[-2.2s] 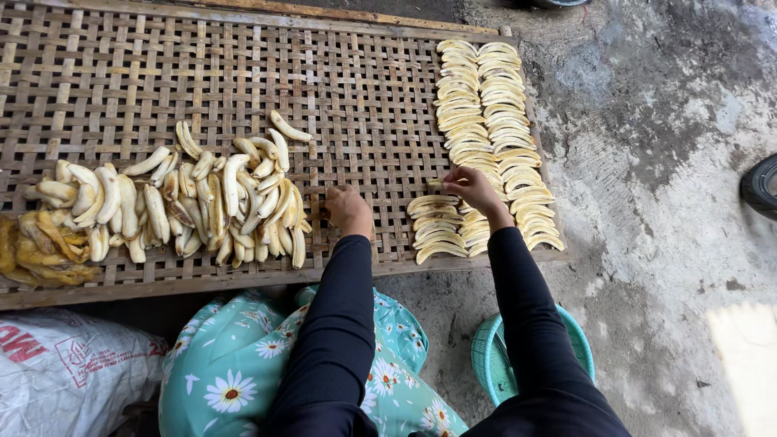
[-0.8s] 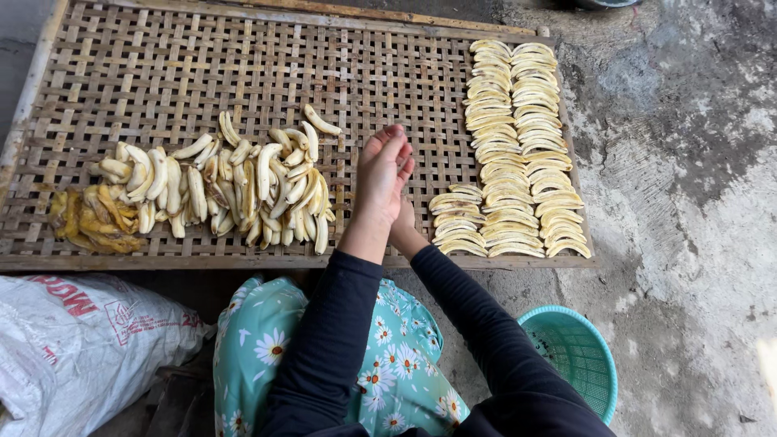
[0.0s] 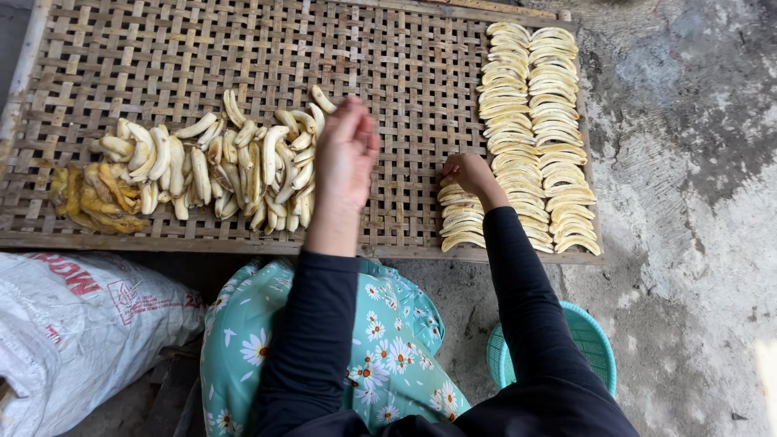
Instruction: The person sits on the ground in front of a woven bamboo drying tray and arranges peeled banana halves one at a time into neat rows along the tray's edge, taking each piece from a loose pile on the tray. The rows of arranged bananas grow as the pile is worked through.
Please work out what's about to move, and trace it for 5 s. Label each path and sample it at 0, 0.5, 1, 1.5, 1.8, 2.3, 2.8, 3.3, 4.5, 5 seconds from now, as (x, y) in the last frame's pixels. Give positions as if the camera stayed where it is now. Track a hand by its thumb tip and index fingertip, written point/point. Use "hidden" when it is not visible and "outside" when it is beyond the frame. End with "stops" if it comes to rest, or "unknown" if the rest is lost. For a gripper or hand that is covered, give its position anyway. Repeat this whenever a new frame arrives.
peeled banana half: hidden hidden hidden (401, 162) (427, 160) (454, 178) hidden hidden hidden hidden
peeled banana half: hidden hidden hidden (397, 170) (391, 173) (416, 155) (422, 166) (452, 165) (456, 171) hidden
peeled banana half: hidden hidden hidden hidden (370, 161) (407, 151) (413, 162) (403, 165) (435, 156) (463, 151)
left hand: (354, 100)/(359, 103) (291, 101)/(294, 100) (322, 120)/(326, 120) (389, 141)/(406, 150) (383, 147)/(390, 153) (429, 158)/(429, 155) (435, 179)/(419, 173) (412, 170)/(400, 162) (405, 159)/(385, 152) (405, 124)/(396, 115)
right hand: (447, 171)/(441, 168) (334, 150)/(339, 163) (347, 169)/(347, 169) (395, 168)/(390, 160) (428, 151)/(422, 146) (443, 172)/(442, 164) (427, 170)/(420, 168) (444, 157)/(439, 152) (443, 148)/(441, 145) (399, 139)/(398, 132)

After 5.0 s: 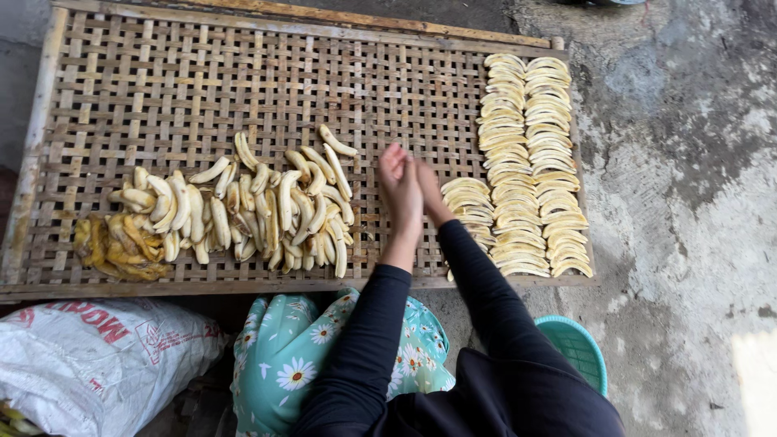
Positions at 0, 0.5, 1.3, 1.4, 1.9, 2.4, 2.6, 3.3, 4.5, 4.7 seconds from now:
peeled banana half: (338, 170) (337, 167) (443, 169) (446, 173) (450, 175) (462, 175) hidden hidden hidden hidden
peeled banana half: hidden hidden (383, 189) (379, 186) (402, 197) (408, 190) (428, 171) (466, 163) (466, 163) hidden
peeled banana half: hidden hidden hidden hidden hidden hidden hidden hidden (384, 135) (411, 144)
left hand: (409, 158)/(399, 147) (368, 160)/(361, 154) (380, 170)/(388, 177) (381, 169)/(391, 175) (400, 184)/(401, 186) (409, 190)/(410, 184) (405, 184)/(386, 169) (222, 193)/(197, 186) (384, 159)/(376, 161) (431, 177)/(422, 164)
right hand: (401, 166)/(400, 160) (341, 179)/(335, 169) (443, 157)/(441, 155) (449, 161)/(448, 159) (442, 172)/(443, 167) (412, 193)/(404, 186) (430, 172)/(424, 166) (407, 161)/(402, 155) (384, 134)/(374, 133) (414, 132)/(407, 134)

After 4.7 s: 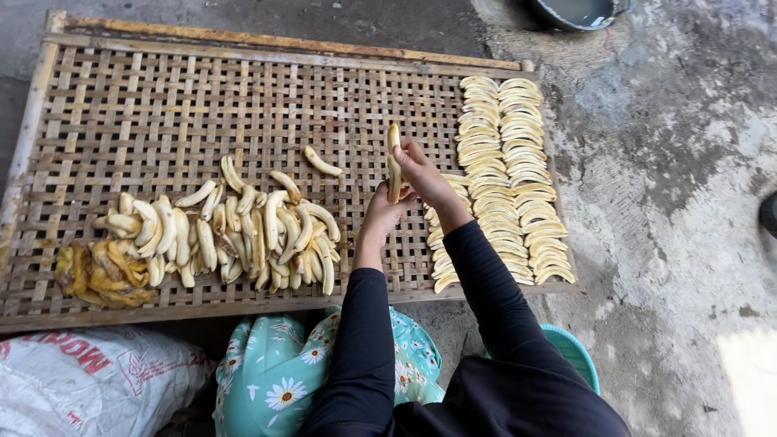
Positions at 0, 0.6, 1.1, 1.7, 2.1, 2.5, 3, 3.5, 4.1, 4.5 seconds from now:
peeled banana half: (395, 161) (396, 187) (379, 183) (364, 176) (361, 177) (388, 178) (408, 165) (440, 171) (447, 172) hidden
peeled banana half: hidden hidden (372, 188) (359, 182) (357, 184) (383, 182) (363, 178) (376, 181) (394, 173) (434, 163)
peeled banana half: hidden (380, 198) (361, 196) (347, 192) (346, 193) (362, 184) (348, 181) (351, 182) (364, 196) (368, 182)
peeled banana half: hidden hidden (358, 202) (345, 199) (344, 200) (361, 190) (347, 186) (351, 189) (364, 200) (370, 188)
left hand: (415, 192)/(406, 181) (398, 181)/(405, 175) (371, 176)/(370, 167) (358, 172)/(355, 159) (356, 172)/(354, 160) (393, 179)/(387, 165) (373, 171)/(368, 170) (372, 167)/(371, 159) (378, 180)/(372, 176) (378, 181)/(363, 171)
right hand: (396, 149)/(390, 152) (406, 190)/(408, 178) (437, 173)/(454, 161) (426, 177)/(443, 169) (411, 191)/(422, 174) (418, 166)/(410, 154) (419, 153)/(418, 152) (448, 162)/(446, 157) (408, 166)/(401, 162) (434, 148)/(436, 147)

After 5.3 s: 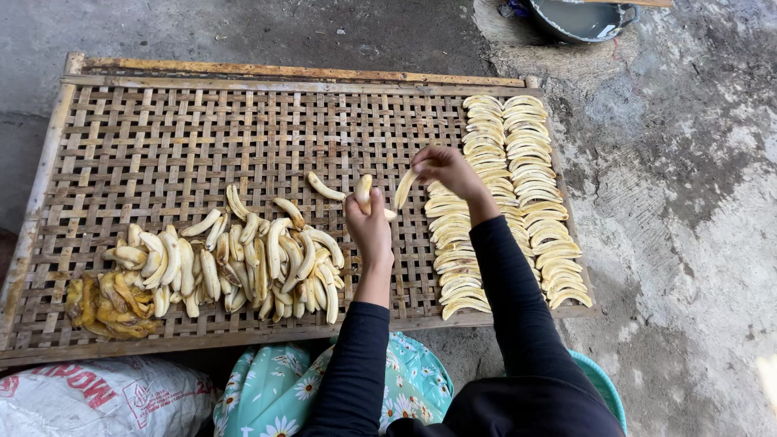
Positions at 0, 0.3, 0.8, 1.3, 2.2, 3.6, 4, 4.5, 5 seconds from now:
peeled banana half: (404, 187) (431, 178) (445, 176) hidden hidden hidden hidden hidden hidden
peeled banana half: (367, 198) (374, 217) (375, 206) (430, 166) (449, 164) hidden hidden hidden hidden
peeled banana half: (329, 244) (329, 244) (329, 244) (329, 244) (329, 244) (329, 244) (352, 215) (348, 213) (345, 208)
left hand: (376, 189)/(375, 191) (361, 190)/(362, 190) (375, 192)/(368, 185) (382, 215)/(343, 232) (212, 255)/(186, 260) (248, 229)/(229, 216) (254, 227)/(235, 214) (245, 226)/(231, 210) (255, 219)/(242, 203)
right hand: (415, 166)/(411, 165) (432, 159)/(431, 157) (403, 202)/(389, 192) (431, 154)/(428, 152) (335, 224)/(336, 203) (395, 201)/(401, 183) (370, 240)/(360, 218) (358, 246)/(351, 218) (355, 243)/(358, 216)

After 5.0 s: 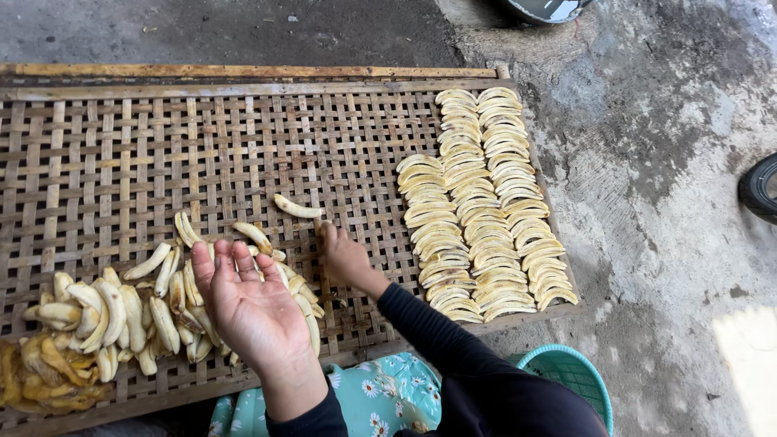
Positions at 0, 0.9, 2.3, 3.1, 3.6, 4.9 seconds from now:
peeled banana half: (319, 227) (411, 150) (421, 163) (421, 163) (421, 163) hidden
peeled banana half: hidden hidden hidden hidden (346, 246) (411, 140)
left hand: (217, 263)/(198, 243) (214, 281)/(188, 265) (246, 246)/(249, 237) (260, 244)/(266, 245) (349, 248)/(331, 234) (277, 239)/(263, 231)
right hand: (332, 254)/(331, 225) (405, 158)/(406, 146) (304, 290)/(318, 264) (304, 286)/(316, 275) (341, 247)/(337, 241) (418, 130)/(409, 128)

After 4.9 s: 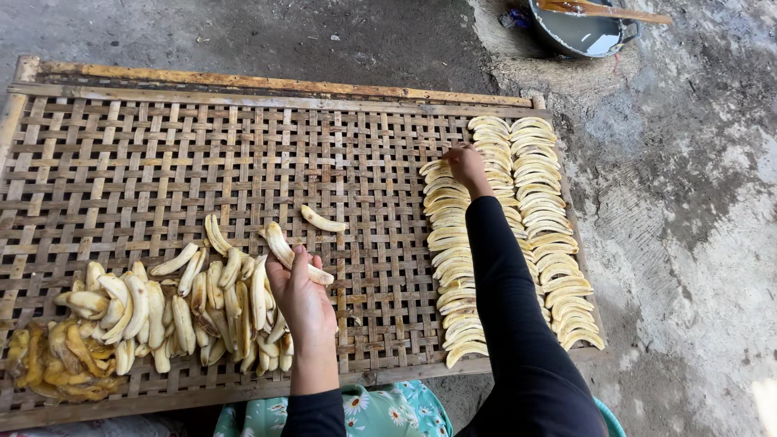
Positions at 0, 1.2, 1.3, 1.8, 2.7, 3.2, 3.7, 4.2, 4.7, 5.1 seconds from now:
peeled banana half: (291, 257) (363, 198) (386, 182) (437, 154) stops
peeled banana half: hidden hidden hidden hidden hidden (343, 257) (335, 268) (340, 260) (351, 258) (415, 187)
left hand: (299, 250)/(286, 241) (319, 240)/(287, 234) (314, 240)/(284, 234) (321, 247)/(291, 238) (163, 357)/(114, 369) (246, 268)/(229, 253) (280, 251)/(279, 235) (280, 248)/(278, 233) (281, 249)/(279, 235) (277, 251)/(274, 237)
right hand: (447, 153)/(438, 150) (384, 186)/(375, 186) (405, 170)/(397, 168) (446, 141)/(436, 138) (335, 314)/(324, 268) (361, 267)/(359, 247) (331, 267)/(326, 246) (352, 259)/(330, 241) (370, 250)/(355, 243) (411, 167)/(409, 167)

